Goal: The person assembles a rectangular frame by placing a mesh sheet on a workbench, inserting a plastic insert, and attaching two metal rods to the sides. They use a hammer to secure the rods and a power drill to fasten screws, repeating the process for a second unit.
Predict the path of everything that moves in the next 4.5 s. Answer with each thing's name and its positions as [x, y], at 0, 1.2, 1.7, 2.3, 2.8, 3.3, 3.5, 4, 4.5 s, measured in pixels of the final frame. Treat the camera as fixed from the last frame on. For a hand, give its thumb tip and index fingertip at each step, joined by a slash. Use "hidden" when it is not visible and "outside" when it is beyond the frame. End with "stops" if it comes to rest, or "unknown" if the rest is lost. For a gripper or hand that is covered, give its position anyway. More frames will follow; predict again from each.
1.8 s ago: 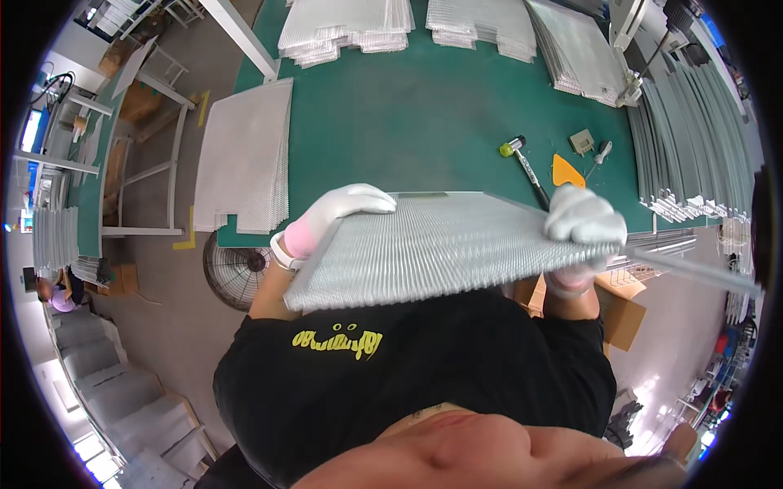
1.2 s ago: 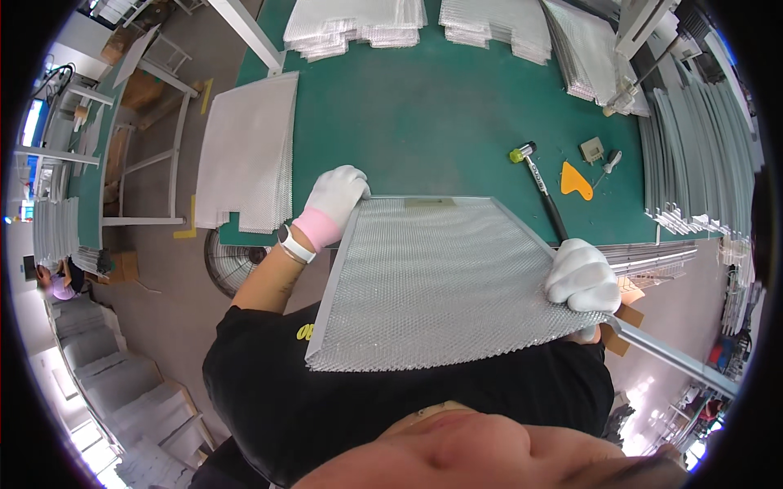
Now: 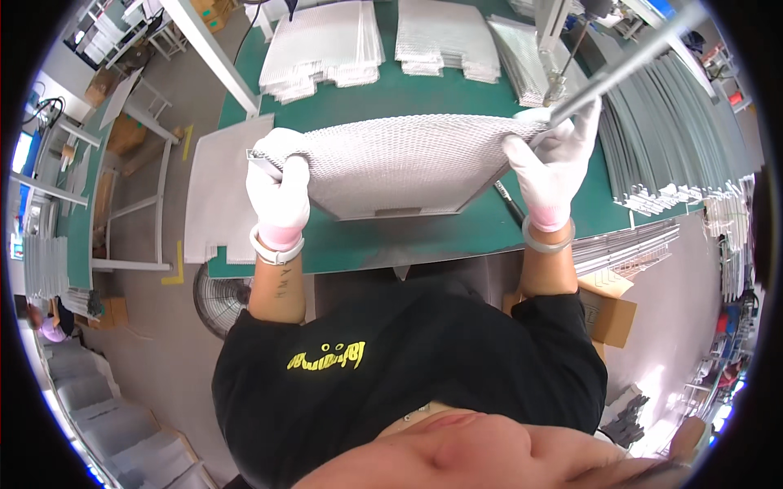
metal-framed mesh filter panel: [404, 165] [376, 182] [378, 183] [374, 178] [382, 180] [375, 164] [334, 158] [349, 145] [347, 142]
mallet with yellow-green head: [508, 202] [508, 202] [508, 202] [508, 202] [508, 202] [503, 194] [509, 186] [605, 131] [560, 129]
left hand: [295, 157]/[299, 147] [313, 151]/[277, 117] [324, 134]/[261, 110] [293, 136]/[266, 110] [312, 142]/[294, 121] [336, 121]/[358, 93] [439, 160]/[475, 150] [477, 138]/[469, 85] [478, 136]/[468, 79]
right hand: [504, 139]/[572, 81] [424, 140]/[370, 122] [414, 132]/[351, 107] [411, 132]/[342, 108] [418, 141]/[356, 118] [509, 207]/[517, 188] [512, 206]/[514, 196] [586, 188]/[588, 135] [584, 184]/[575, 133]

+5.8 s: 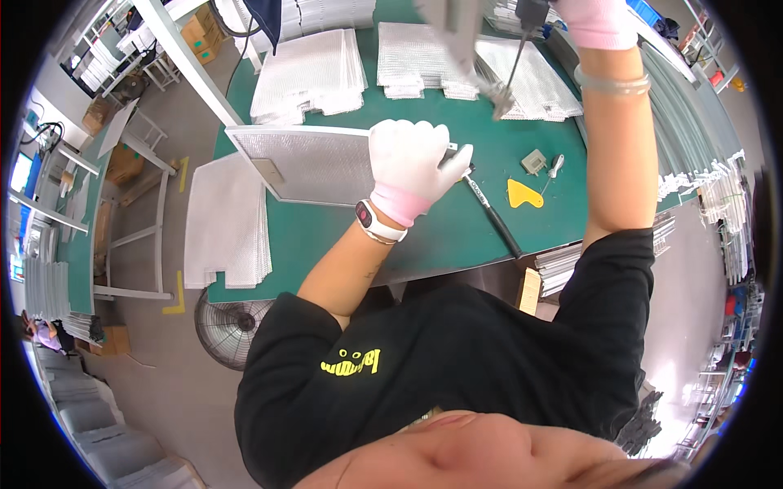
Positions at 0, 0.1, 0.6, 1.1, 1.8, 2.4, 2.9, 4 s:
metal-framed mesh filter panel: [338, 164] [337, 163] [339, 163] [323, 172] [336, 169] [353, 237] [388, 257] [424, 293]
orange power drill with screw feeder: [508, 18] [483, 23] [460, 29] [409, 62] [496, 41] [503, 46] [505, 56] [453, 146]
left hand: [459, 148]/[438, 154] [459, 146]/[440, 149] [457, 152]/[446, 150] [457, 163]/[444, 159] [458, 170]/[444, 169] [343, 290]/[341, 279] [377, 222]/[368, 213] [408, 288]/[412, 266]
right hand: outside outside outside outside outside outside outside [446, 172]/[409, 111]

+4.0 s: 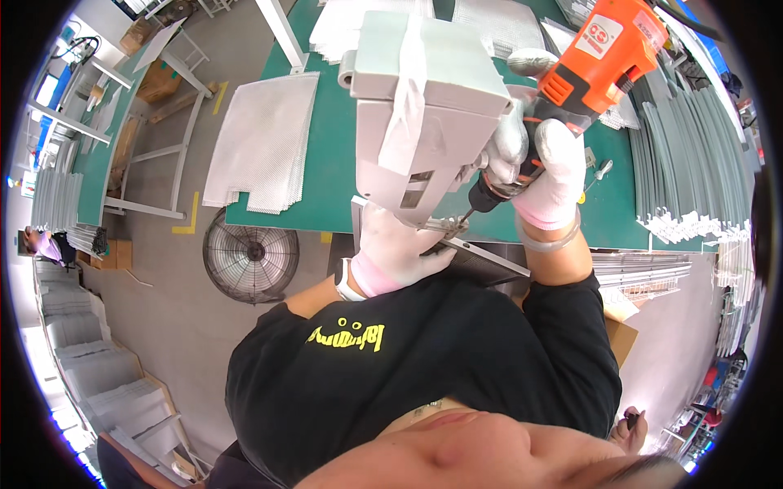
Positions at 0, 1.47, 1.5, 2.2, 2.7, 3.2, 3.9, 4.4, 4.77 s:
metal-framed mesh filter panel: [453, 257] [422, 231] [422, 236] [435, 228] [400, 201] stops
orange power drill with screw feeder: [544, 104] [627, 88] stops
left hand: [443, 246]/[453, 224] [419, 200]/[427, 174] [420, 201]/[430, 175] [432, 177]/[440, 151] [402, 122]/[399, 109] [311, 274]/[313, 263] [208, 229]/[205, 213] [282, 367]/[258, 390] [254, 301]/[266, 290]
right hand: [545, 122]/[510, 57] [489, 197]/[519, 142] [475, 220]/[489, 169] [602, 312]/[621, 291] [605, 291]/[603, 275] [557, 238]/[545, 224] [505, 216]/[492, 208] [490, 218]/[478, 209] [501, 225]/[494, 211]

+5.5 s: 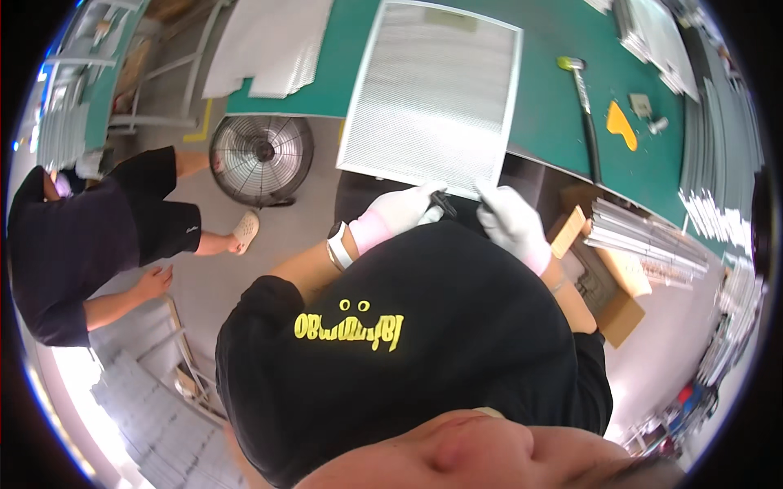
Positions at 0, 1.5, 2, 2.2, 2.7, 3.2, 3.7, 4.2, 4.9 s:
metal-framed mesh filter panel: [434, 98] [434, 98] [434, 98] [434, 98] [434, 98] [434, 98] [434, 98] [434, 83] [484, 41]
left hand: [434, 211]/[438, 186] [439, 221]/[435, 209] [442, 223]/[449, 199] [439, 225]/[450, 188] [434, 228]/[451, 201] [404, 225]/[410, 222] [368, 218]/[366, 212] [331, 124]/[354, 124] [384, 126]/[391, 101]
right hand: [486, 208]/[483, 177] [469, 233]/[472, 187] [465, 235]/[462, 188] [462, 236]/[462, 178] [461, 246]/[456, 193] [487, 242]/[479, 223] [507, 251]/[506, 249] [499, 167]/[479, 155] [562, 179]/[590, 143]

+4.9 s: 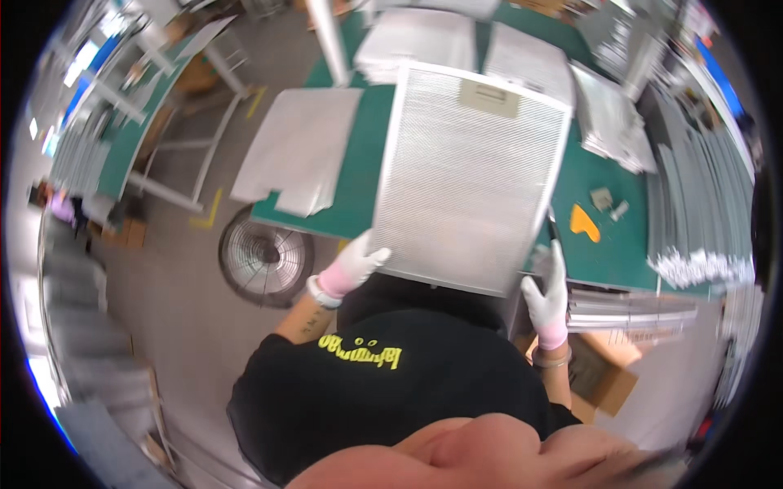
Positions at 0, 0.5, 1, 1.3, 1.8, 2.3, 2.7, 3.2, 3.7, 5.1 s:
metal-framed mesh filter panel: [467, 177] [565, 276] hidden hidden hidden hidden hidden hidden hidden hidden
notched mesh sheet: [297, 147] [297, 147] [297, 147] [305, 137] [302, 140] [294, 152] [395, 151] [439, 181] stops
left hand: [389, 249]/[394, 227] [447, 225]/[454, 202] [302, 198]/[278, 182] [308, 196]/[278, 180] [253, 173]/[242, 164] [274, 200]/[251, 186] [375, 243]/[350, 208] [408, 89]/[397, 77] [392, 57]/[383, 54] [397, 38]/[380, 41]
right hand: [532, 280]/[554, 246] [628, 309]/[650, 286] unknown

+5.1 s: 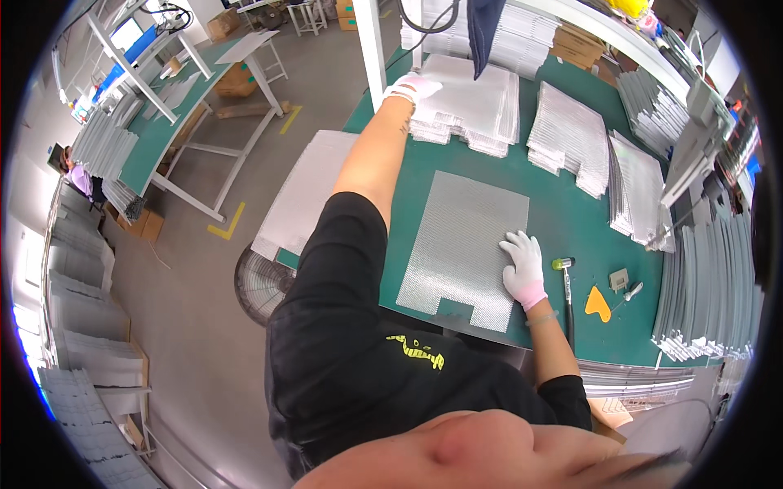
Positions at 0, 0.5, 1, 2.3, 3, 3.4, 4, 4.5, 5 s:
notched mesh sheet: [465, 98] [460, 93] [460, 86] [463, 97] [468, 95] [477, 221] [463, 249] stops
left hand: [437, 88]/[419, 88] [429, 99]/[412, 95] [425, 100]/[408, 98] [417, 99]/[404, 97] [408, 105]/[401, 88] [415, 281]/[417, 243] [412, 292]/[415, 266] stops
right hand: [511, 265]/[503, 244] [509, 265]/[502, 243] [506, 263]/[499, 242] [485, 134]/[494, 128] [515, 137]/[536, 106] [518, 291]/[536, 260] [496, 302]/[514, 278] [493, 302]/[511, 278] [498, 302]/[508, 283]

